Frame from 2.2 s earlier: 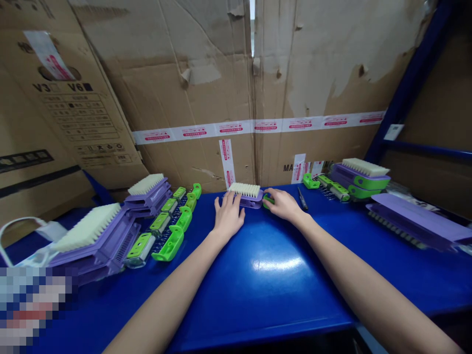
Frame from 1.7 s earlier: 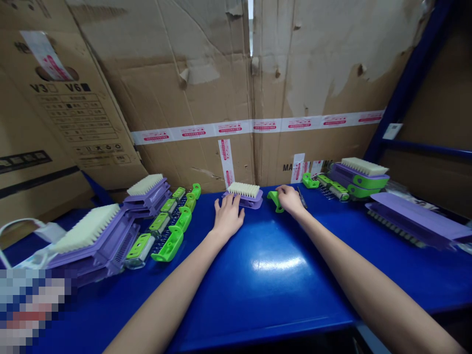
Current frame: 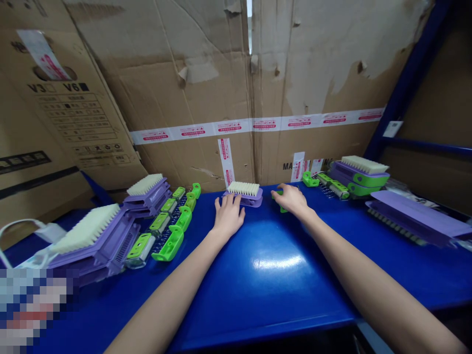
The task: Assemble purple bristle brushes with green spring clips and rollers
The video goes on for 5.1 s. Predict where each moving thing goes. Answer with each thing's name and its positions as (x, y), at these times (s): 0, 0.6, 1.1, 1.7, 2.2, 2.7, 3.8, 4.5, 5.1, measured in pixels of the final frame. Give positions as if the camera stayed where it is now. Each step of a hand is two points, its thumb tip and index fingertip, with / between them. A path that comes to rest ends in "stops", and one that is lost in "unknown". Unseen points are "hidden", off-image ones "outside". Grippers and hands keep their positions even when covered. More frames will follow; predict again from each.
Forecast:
purple brush with white bristles: (244, 194) (244, 194) (243, 197) (245, 199) (251, 199) (248, 200) (247, 200) (243, 201) (242, 203)
green U-shaped end clip: (281, 200) (272, 199) (269, 200) (269, 198) (271, 201) (267, 194) (266, 195) (261, 195) (256, 195)
left hand: (242, 208)/(241, 196) (243, 208)/(243, 198) (251, 206)/(245, 195) (247, 208)/(238, 192) (253, 210)/(246, 194) (256, 212)/(248, 191) (255, 212)/(245, 191) (253, 209)/(250, 191) (252, 210)/(249, 191)
right hand: (273, 191)/(278, 189) (277, 190)/(273, 196) (272, 190)/(270, 194) (273, 188)/(268, 191) (265, 186)/(262, 189) (260, 187)/(259, 186) (264, 185)/(259, 190) (260, 192)/(256, 185) (259, 195)/(253, 187)

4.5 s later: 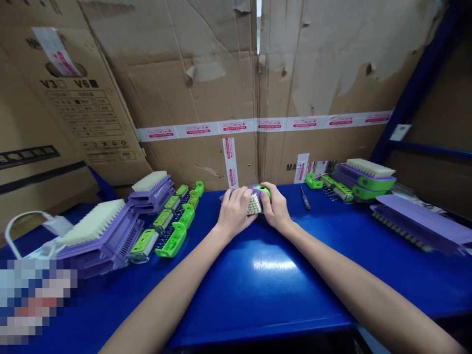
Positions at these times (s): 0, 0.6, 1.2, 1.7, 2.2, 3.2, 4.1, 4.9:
right hand: (263, 192)/(259, 185) (263, 195)/(257, 186) (260, 194)/(255, 187) (263, 192)/(255, 185) (261, 194)/(256, 186) (258, 194)/(252, 189) (255, 197)/(251, 191) (257, 191)/(254, 182)

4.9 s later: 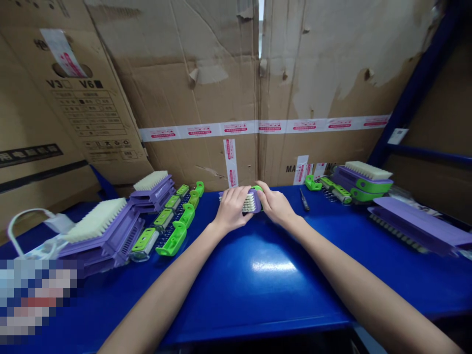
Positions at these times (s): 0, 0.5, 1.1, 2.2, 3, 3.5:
purple brush with white bristles: (242, 201) (244, 199) (240, 201) (248, 201) (248, 197) (253, 199)
green U-shaped end clip: (257, 192) (258, 191) (255, 193) (263, 207) (261, 199) hidden
left hand: (253, 210)/(252, 188) (255, 209)/(252, 186) (248, 209)/(251, 186) (252, 211)/(243, 191) (252, 205)/(242, 194) (259, 212)/(250, 198)
right hand: (258, 192)/(255, 183) (258, 195)/(255, 184) (251, 199)/(256, 183) (266, 192)/(263, 200) (307, 182)/(309, 183) (338, 189)/(340, 184)

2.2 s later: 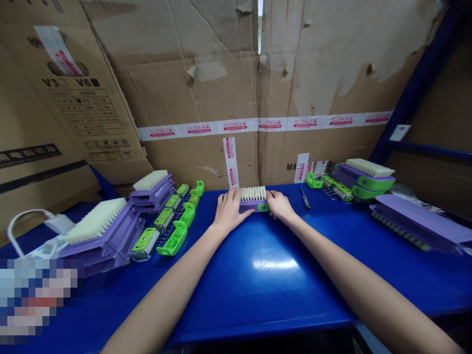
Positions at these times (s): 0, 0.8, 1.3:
left hand: (252, 210)/(243, 190) (252, 204)/(242, 193) (260, 210)/(250, 196)
right hand: (266, 191)/(263, 198) (308, 180)/(309, 182) (339, 187)/(340, 182)

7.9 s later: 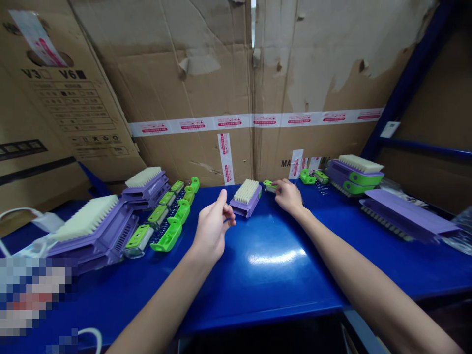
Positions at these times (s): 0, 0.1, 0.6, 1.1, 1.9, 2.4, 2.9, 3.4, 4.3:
left hand: (229, 189)/(228, 210) (240, 193)/(239, 204) (249, 202)/(246, 193) (255, 200)/(245, 193) (254, 204)/(238, 190) (253, 204)/(238, 189) (252, 203)/(238, 189) (252, 204)/(238, 194) (247, 211)/(250, 203)
right hand: (279, 191)/(272, 186) (278, 191)/(271, 186) (273, 187)/(273, 183) (272, 190)/(269, 182) (270, 191)/(266, 183) (267, 195)/(264, 180) (270, 189)/(269, 188) (271, 189)/(268, 187) (269, 187)/(263, 181)

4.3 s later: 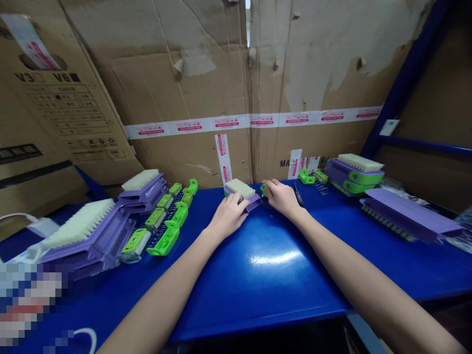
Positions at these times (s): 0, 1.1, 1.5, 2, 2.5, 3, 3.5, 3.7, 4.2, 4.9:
purple brush with white bristles: (242, 194) (235, 192) (231, 191) stops
flat green slotted plate: (265, 190) (266, 194) (267, 195) (266, 201) (266, 201) (266, 201) (266, 201) (266, 201) (266, 201) hidden
clear plastic roller cover: (267, 189) (269, 188) (268, 188) (270, 189) (271, 189) (281, 185) (283, 186) (284, 185) (282, 188) (284, 189)
whitish roller with green end: hidden hidden (269, 188) (271, 189) (271, 189) (284, 183) (291, 181) (288, 183) (287, 184) (272, 192)
left hand: (246, 213)/(249, 205) (246, 209)/(243, 200) (242, 206)/(240, 197) (238, 205)/(238, 194) (238, 205)/(238, 194) (238, 205)/(238, 194) (238, 206)/(238, 194) (238, 206)/(238, 194) (238, 206)/(238, 194) (244, 206)/(243, 193)
right hand: (267, 188)/(262, 182) (270, 196)/(263, 187) (274, 190)/(268, 183) (279, 189)/(272, 182) (272, 192)/(271, 181) (283, 177)/(281, 178) (282, 179)/(286, 178) (281, 185)/(288, 179) (280, 180)/(284, 180) (253, 197)/(253, 188)

